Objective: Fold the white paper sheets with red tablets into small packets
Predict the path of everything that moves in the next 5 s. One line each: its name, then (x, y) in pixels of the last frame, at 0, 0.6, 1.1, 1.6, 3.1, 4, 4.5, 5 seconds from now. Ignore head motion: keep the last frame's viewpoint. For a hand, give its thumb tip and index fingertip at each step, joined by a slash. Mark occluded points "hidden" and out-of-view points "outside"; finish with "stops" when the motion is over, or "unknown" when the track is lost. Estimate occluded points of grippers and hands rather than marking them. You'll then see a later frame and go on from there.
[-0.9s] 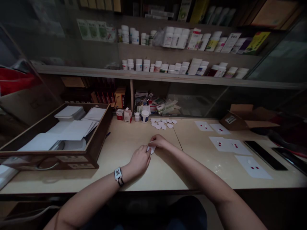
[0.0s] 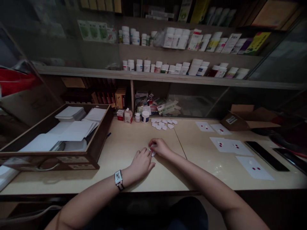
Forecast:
left hand: (155, 163)/(154, 154) (155, 165)/(154, 158) (153, 169)/(156, 155) (154, 172)/(156, 158) (154, 176)/(156, 161) (159, 174)/(157, 156) (154, 158)/(155, 159) (154, 147)/(151, 148)
right hand: (153, 148)/(149, 147) (155, 152)/(153, 154) (157, 152)/(153, 154) (154, 151)/(152, 152) (157, 165)/(152, 154) (158, 151)/(157, 149) (156, 153)/(155, 152) (152, 145)/(152, 143)

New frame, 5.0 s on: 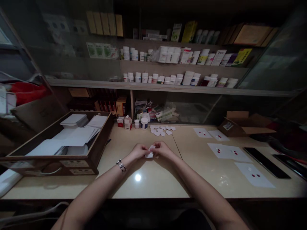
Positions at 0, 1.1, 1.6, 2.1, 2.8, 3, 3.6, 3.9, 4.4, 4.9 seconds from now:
small folded white paper packet: (150, 153) (148, 154) (147, 153) (148, 155) (147, 150) (146, 150) (147, 148) stops
left hand: (152, 153)/(149, 154) (149, 150)/(148, 151) (148, 153)/(147, 150) (149, 156)/(148, 147) (149, 150)/(146, 149) (149, 151)/(146, 149) (151, 150)/(148, 149) (151, 151)/(147, 151) (147, 149)/(146, 146) (147, 149)/(146, 145)

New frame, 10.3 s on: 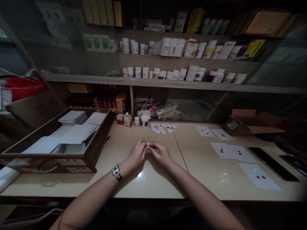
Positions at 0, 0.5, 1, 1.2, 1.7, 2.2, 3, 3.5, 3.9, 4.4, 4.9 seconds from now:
small folded white paper packet: (148, 146) (149, 146) (148, 145) (148, 147) (147, 147) (148, 148) (149, 147) (147, 148) (149, 147) (177, 128) (176, 128)
right hand: (149, 148)/(148, 149) (150, 148)/(149, 149) (150, 149)/(147, 150) (149, 150)/(147, 150) (149, 149)/(149, 149) (148, 148)/(152, 149) (148, 147)/(150, 149) (148, 149)/(149, 146) (149, 148)/(149, 143) (173, 129)/(175, 129) (178, 129)/(178, 129)

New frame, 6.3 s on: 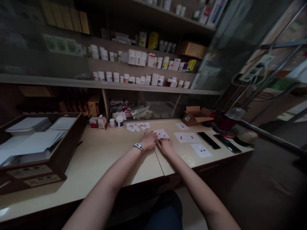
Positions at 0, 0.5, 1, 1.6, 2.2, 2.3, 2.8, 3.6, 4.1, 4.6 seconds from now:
white paper sheet with red tablets: (161, 134) (153, 143) (129, 156) (120, 159) (120, 158) (120, 158) (119, 157) (122, 147) (122, 147) (123, 144)
left hand: (155, 143)/(158, 138) (153, 152)/(152, 151) (129, 172)/(132, 166) (121, 175)/(125, 171) (122, 172)/(125, 164) (121, 171)/(125, 165) (121, 170)/(124, 165) (123, 155)/(123, 158) (123, 159)/(122, 160) (123, 154)/(122, 157)
right hand: (157, 143)/(159, 144) (154, 152)/(152, 152) (131, 173)/(129, 167) (128, 170)/(127, 163) (125, 169)/(124, 162) (127, 166)/(125, 161) (124, 160)/(124, 158) (132, 152)/(131, 153) stops

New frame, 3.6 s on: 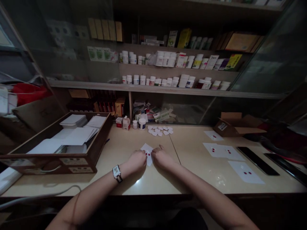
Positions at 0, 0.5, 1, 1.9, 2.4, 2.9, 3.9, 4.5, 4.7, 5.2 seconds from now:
left hand: (145, 159)/(145, 162) (145, 164)/(144, 165) (145, 159)/(144, 161) (142, 150)/(144, 147) (142, 149)/(145, 148) (151, 160)/(150, 151) (153, 162)/(150, 151) (154, 163)/(149, 150) (153, 159)/(152, 150) (147, 157)/(151, 152)
right hand: (154, 158)/(153, 159) (154, 158)/(153, 159) (155, 160)/(152, 158) (152, 150)/(152, 152) (153, 151)/(151, 149) (152, 151)/(150, 150) (150, 157)/(150, 151) (151, 161)/(154, 152) (154, 156)/(155, 156) (155, 158)/(150, 157)

